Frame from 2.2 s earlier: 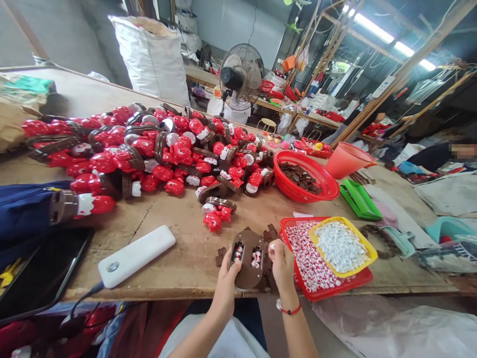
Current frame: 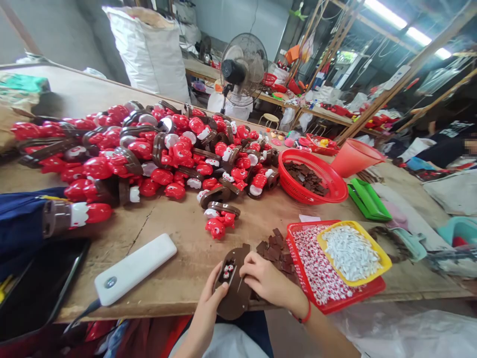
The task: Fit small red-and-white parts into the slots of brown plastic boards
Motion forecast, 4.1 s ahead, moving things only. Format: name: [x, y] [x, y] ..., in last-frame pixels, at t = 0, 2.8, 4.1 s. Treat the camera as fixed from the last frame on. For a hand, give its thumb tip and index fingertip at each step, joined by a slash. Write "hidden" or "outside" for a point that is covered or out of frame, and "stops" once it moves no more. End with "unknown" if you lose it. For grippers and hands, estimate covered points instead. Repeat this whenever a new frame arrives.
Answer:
red toy with brown slotted base: [233, 283] [235, 291] [231, 293]
small brown slot cover: [243, 281] hidden [236, 289]
left hand: [226, 279]/[224, 263] [231, 280]/[231, 270] [220, 288]/[227, 268]
right hand: [247, 277]/[238, 280] [232, 278]/[228, 279] [260, 249]/[260, 237]

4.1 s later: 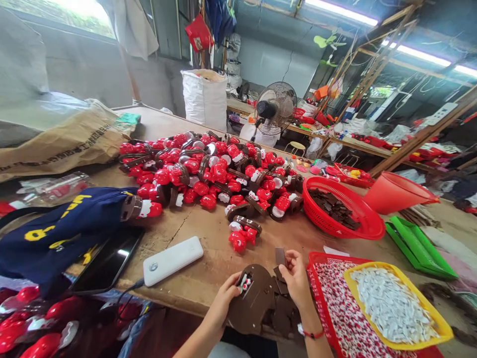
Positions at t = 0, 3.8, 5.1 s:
red toy with brown slotted base: [244, 234] [244, 234] [239, 270]
handful of small red-and-white parts: hidden [330, 291] [379, 337]
left hand: [241, 290]/[248, 274] [245, 249]/[251, 239] [226, 279]/[236, 276]
right hand: [281, 264]/[282, 253] [325, 288]/[320, 277] [385, 314]/[380, 329]

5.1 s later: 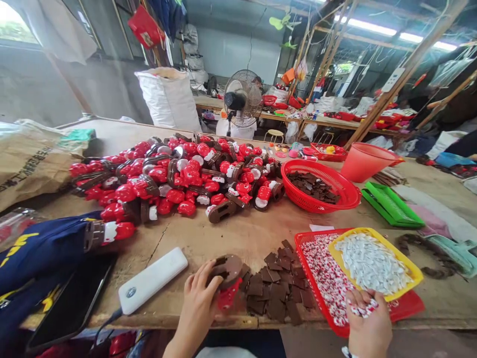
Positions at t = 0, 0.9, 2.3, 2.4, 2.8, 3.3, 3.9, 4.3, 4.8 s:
red toy with brown slotted base: [227, 275] [239, 299] [234, 300] [233, 297] [224, 289] [232, 287] [233, 295] [229, 298] [233, 288]
handful of small red-and-white parts: [364, 304] [262, 277] [255, 285] [250, 289] [230, 281] [233, 275] [239, 281] [235, 281] [237, 275]
left hand: [212, 290]/[223, 283] [218, 309]/[231, 318] [219, 315]/[231, 320] [218, 313]/[230, 312] [221, 314]/[224, 312] [223, 305]/[229, 305] [227, 317]/[236, 315] [226, 317]/[234, 316] [225, 308]/[230, 308]
right hand: [367, 281]/[364, 296] [264, 253]/[265, 270] [255, 262]/[253, 279] [246, 270]/[245, 284] [221, 289]/[228, 302] [286, 256]/[283, 274] [245, 284]/[241, 280] [239, 286]/[236, 287] [329, 251]/[328, 241]

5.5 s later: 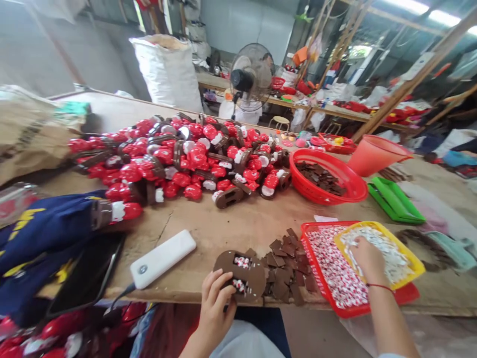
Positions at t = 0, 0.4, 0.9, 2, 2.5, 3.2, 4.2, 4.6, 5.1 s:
red toy with brown slotted base: [240, 275] [238, 277] [230, 271] [234, 270] [235, 272] [228, 280] [224, 300] [228, 305] [231, 300]
small brown slot cover: hidden hidden hidden hidden hidden [284, 247] [232, 287] [233, 290] [230, 292]
handful of small red-and-white parts: [241, 263] [242, 262] [245, 263] [226, 264] [225, 266] [225, 270] hidden hidden hidden
pinch of small white parts: [353, 244] [283, 266] hidden [239, 285] [240, 287] [241, 291] hidden hidden [248, 296]
left hand: [227, 293]/[235, 292] [228, 298]/[235, 290] [230, 297]/[236, 286] [217, 271]/[218, 261] [219, 276]/[217, 265] [219, 281]/[219, 269] [230, 297]/[227, 280] [232, 290]/[233, 273] [227, 284]/[231, 268]
right hand: [355, 245]/[354, 240] [286, 267]/[285, 264] [241, 283]/[236, 295] [285, 246]/[276, 242] [288, 241]/[286, 243] [287, 252]/[280, 248] [238, 277]/[236, 276] [240, 282]/[233, 283] [253, 261]/[254, 259]

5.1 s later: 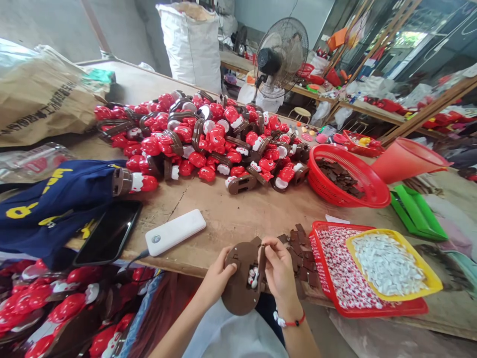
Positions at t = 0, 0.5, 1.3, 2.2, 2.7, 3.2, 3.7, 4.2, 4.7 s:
red toy with brown slotted base: [243, 277] [249, 273] [252, 282] outside outside outside hidden hidden hidden
red toy with brown slotted base: [241, 183] [241, 183] [241, 183] [241, 183] [241, 183] [241, 183] [244, 181] [242, 215] [229, 246]
small brown slot cover: [262, 259] [269, 259] [262, 281] outside hidden hidden hidden hidden hidden
left hand: [234, 263]/[239, 250] [241, 260]/[243, 247] [244, 266]/[244, 251] [153, 352]/[166, 323] outside unknown
right hand: [265, 246]/[264, 244] [276, 255]/[275, 253] [268, 274]/[260, 275] [231, 335]/[221, 324] [229, 334]/[224, 327] [252, 301]/[247, 295] [296, 283]/[292, 276] [276, 263]/[272, 255] [274, 250]/[269, 251]

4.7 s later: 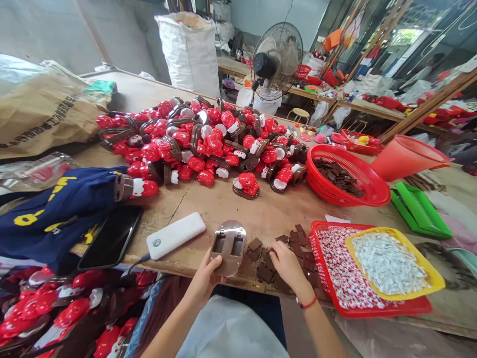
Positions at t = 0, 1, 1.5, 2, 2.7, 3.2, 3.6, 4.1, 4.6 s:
red toy with brown slotted base: [228, 249] hidden hidden [270, 243] [274, 254] [281, 257] [271, 254] [275, 266] [276, 266]
handful of small red-and-white parts: hidden hidden hidden [344, 225] [296, 236] [316, 248] [327, 257] [304, 248] [295, 246]
right hand: [273, 251]/[268, 253] [318, 228]/[314, 220] [313, 228]/[308, 224] [346, 218]/[335, 224] [304, 223]/[298, 230] [332, 234]/[320, 240] [345, 246]/[330, 249] [318, 237]/[307, 243] [306, 233]/[297, 239]

